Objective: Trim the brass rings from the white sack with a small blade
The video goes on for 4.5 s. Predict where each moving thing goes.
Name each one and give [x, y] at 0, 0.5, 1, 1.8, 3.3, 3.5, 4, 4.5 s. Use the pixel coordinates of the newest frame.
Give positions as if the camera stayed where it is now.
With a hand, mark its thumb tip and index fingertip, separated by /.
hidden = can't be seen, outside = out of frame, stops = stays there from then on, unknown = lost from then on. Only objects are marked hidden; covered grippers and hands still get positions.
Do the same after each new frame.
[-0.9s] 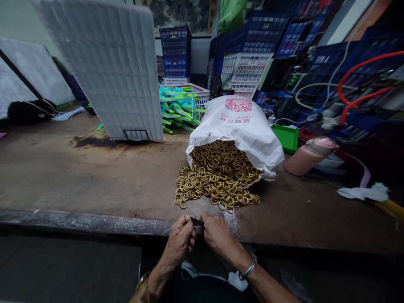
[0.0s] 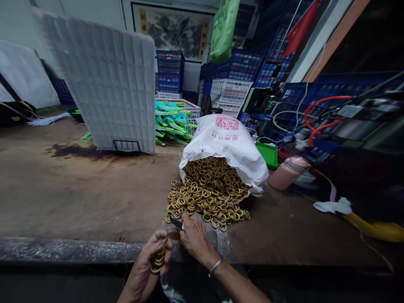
small knife with dark blade and pale handle: [179, 224] [203, 226] [210, 228] [215, 225] [216, 224] [218, 225] [207, 247] [207, 246]
brass ring: hidden [191, 237] [198, 237] [206, 232] [206, 227] [207, 233] [197, 249] [199, 255]
left hand: [164, 241]/[166, 236] [184, 231]/[181, 236] [198, 236]/[199, 243] [210, 228]/[204, 241] [207, 227]/[203, 235] [206, 234]/[204, 240] [207, 246]/[203, 255] [208, 259]/[204, 268]
right hand: [185, 231]/[182, 223] [193, 235]/[195, 237] [198, 234]/[199, 242] [206, 221]/[208, 232] [206, 218]/[211, 231] [208, 221]/[209, 233] [217, 254]/[204, 247] [219, 252]/[209, 246]

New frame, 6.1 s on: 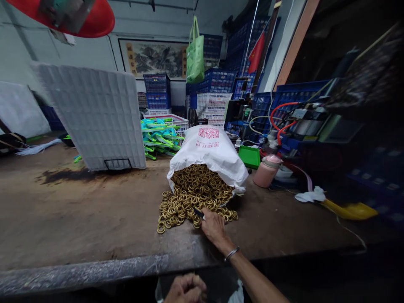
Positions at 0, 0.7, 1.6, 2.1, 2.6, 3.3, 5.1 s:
small knife with dark blade and pale handle: [200, 214] [215, 232] [204, 245] [200, 247] [219, 230] [215, 219] hidden
brass ring: hidden [202, 235] [198, 238] [194, 243] [214, 280] hidden hidden
left hand: [204, 283]/[205, 289] [200, 236]/[203, 240] [197, 238]/[197, 245] [196, 240]/[195, 250] [213, 284]/[211, 295] [166, 219]/[164, 217] unknown
right hand: [205, 218]/[202, 216] [205, 230]/[207, 244] [209, 251]/[200, 248] [211, 255]/[200, 248] [223, 234]/[218, 228] [216, 220]/[218, 215] unknown

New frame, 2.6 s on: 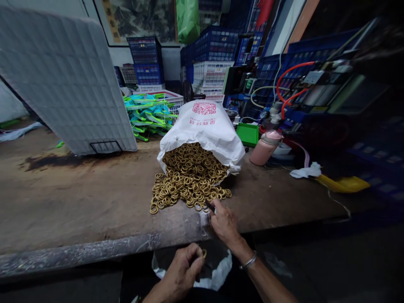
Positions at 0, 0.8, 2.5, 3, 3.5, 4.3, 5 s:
small knife with dark blade and pale handle: [211, 207] [208, 198] hidden hidden hidden hidden [222, 167]
pile of brass rings: [188, 178] [188, 178] hidden hidden [186, 190] [182, 188] [188, 190]
left hand: [202, 257]/[201, 265] [157, 201]/[155, 199] unknown
right hand: [215, 211]/[211, 205] [209, 199]/[211, 193] unknown

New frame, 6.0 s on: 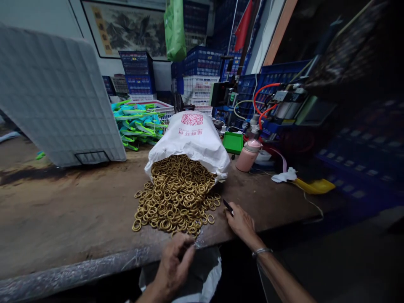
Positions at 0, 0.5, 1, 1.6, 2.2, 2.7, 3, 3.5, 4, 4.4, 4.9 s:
small knife with dark blade and pale handle: [229, 209] [213, 225] [208, 238] [202, 245] [199, 247] [194, 252] [215, 225] [212, 215] [203, 229] [201, 233] [196, 239]
brass ring: [214, 222] [200, 237] [194, 247] [189, 250] [188, 251] [185, 255] [190, 260] [187, 271] hidden hidden hidden
brass ring: hidden hidden hidden hidden hidden hidden hidden hidden [191, 234] [186, 237] [183, 242]
left hand: [191, 246]/[194, 244] [197, 249]/[207, 239] [190, 259]/[199, 249] [191, 253]/[191, 260] [187, 252]/[187, 259] [187, 259]/[187, 270] [190, 259]/[192, 270] [190, 248]/[192, 263] [194, 240]/[192, 238] [185, 240]/[188, 245] [184, 242]/[186, 253]
right hand: [228, 210]/[227, 209] [201, 230]/[207, 238] [196, 244]/[202, 252] [190, 246]/[193, 258] [195, 247]/[191, 251] [204, 264]/[193, 257] [217, 229]/[212, 225] [214, 216]/[212, 212] [192, 230]/[193, 234] [190, 234]/[193, 239] [185, 237]/[189, 248]

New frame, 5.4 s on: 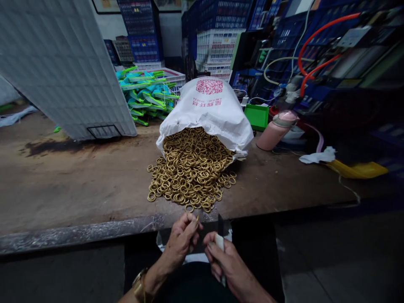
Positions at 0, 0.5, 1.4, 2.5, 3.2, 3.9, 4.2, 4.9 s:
small knife with dark blade and pale handle: [220, 235] [205, 228] [199, 219] [202, 206] [201, 207] [194, 219] [194, 219] [206, 205]
brass ring: [198, 220] [196, 221] [175, 256] hidden hidden hidden hidden hidden
brass ring: hidden hidden hidden [190, 212] [189, 216] [188, 214] [186, 213] [180, 238]
left hand: [197, 219]/[199, 227] [198, 224]/[194, 233] [181, 226]/[189, 241] [180, 215]/[181, 211] [190, 215]/[191, 226] [189, 215]/[186, 222] [189, 214]/[187, 223] [186, 216]/[189, 219]
right hand: [209, 239]/[206, 242] [212, 238]/[203, 232] [206, 223]/[200, 220] [194, 210]/[196, 211] [193, 210]/[194, 217] [205, 226]/[197, 223] [205, 226]/[197, 222] [208, 209]/[205, 203]

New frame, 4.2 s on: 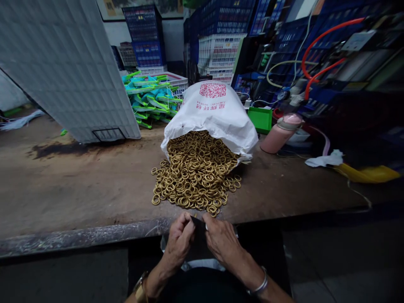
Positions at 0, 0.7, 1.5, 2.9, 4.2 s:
small knife with dark blade and pale handle: [199, 223] [212, 209] [229, 194] [224, 225] [221, 237]
brass ring: [192, 217] [187, 243] hidden hidden hidden
brass ring: hidden hidden [213, 204] [219, 246] [211, 236]
left hand: [196, 218]/[193, 227] [193, 220]/[195, 223] [209, 201]/[209, 200] unknown
right hand: [211, 231]/[203, 226] [214, 214]/[211, 207] [218, 197]/[217, 203] [221, 242]/[223, 244] [217, 236]/[212, 239]

